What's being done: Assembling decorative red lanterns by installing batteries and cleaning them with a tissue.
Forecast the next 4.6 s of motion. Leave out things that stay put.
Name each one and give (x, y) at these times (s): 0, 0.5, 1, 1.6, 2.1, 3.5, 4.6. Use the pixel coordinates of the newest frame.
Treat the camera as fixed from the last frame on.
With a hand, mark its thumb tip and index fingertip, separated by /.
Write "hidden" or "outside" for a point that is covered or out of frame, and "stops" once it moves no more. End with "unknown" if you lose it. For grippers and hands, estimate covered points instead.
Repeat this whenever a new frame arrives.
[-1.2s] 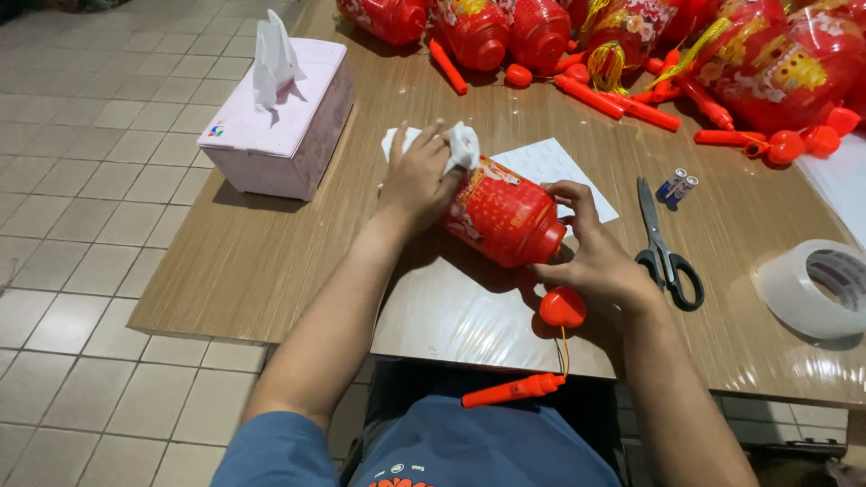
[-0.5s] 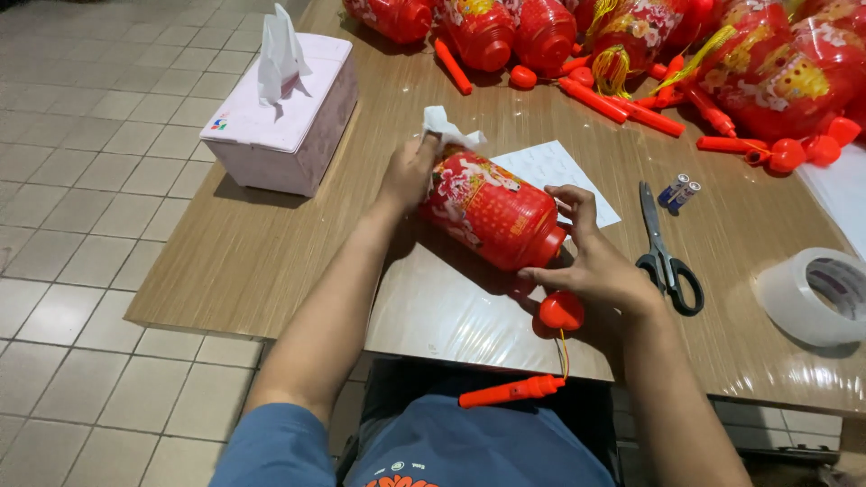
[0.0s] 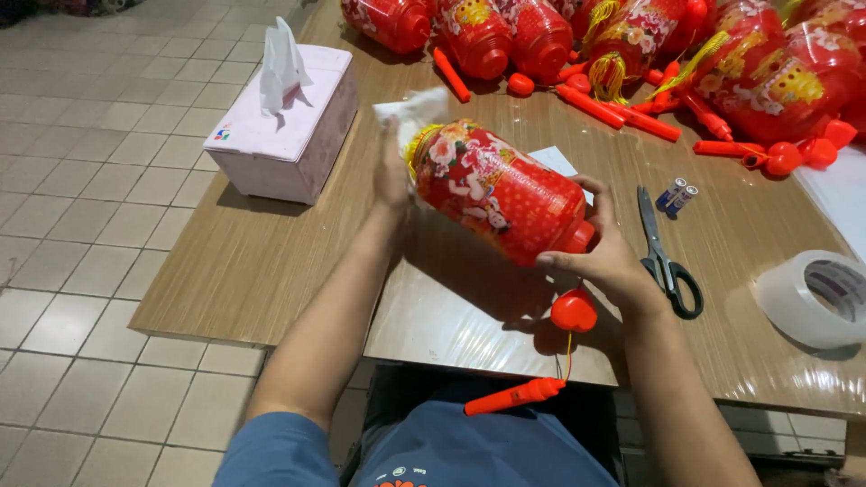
red decorated lantern with yellow tassel and stick handle: (498, 192) (504, 195) (507, 196) (533, 146) (563, 134) (651, 145) (625, 153)
crumpled white tissue: (410, 119) (426, 137) (428, 139) (533, 154) (580, 186) (536, 230) (546, 251)
left hand: (390, 112)/(404, 119) (432, 143)/(433, 162) (436, 150)/(436, 162) (550, 228)/(569, 181) (567, 256)/(569, 239) (491, 172)/(523, 205) (519, 178)/(544, 189)
right hand: (541, 273)/(572, 187) (529, 279)/(571, 183) (529, 280)/(571, 185) (580, 200)/(586, 186) (618, 184)/(576, 176) (644, 173)/(609, 145) (599, 196)/(579, 164)

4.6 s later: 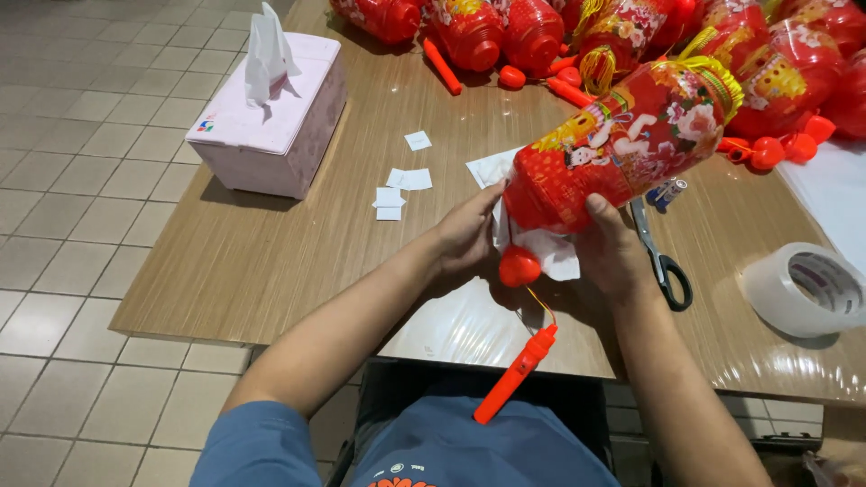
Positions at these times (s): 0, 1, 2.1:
red decorated lantern with yellow tassel and stick handle: (620, 146) (610, 133) (503, 185)
crumpled white tissue: (539, 245) (425, 158) (366, 134)
left hand: (512, 171)/(536, 183) (416, 131)/(412, 138) (387, 157)/(373, 135)
right hand: (594, 189)/(573, 157) (544, 187)/(621, 129) (516, 236)/(532, 151)

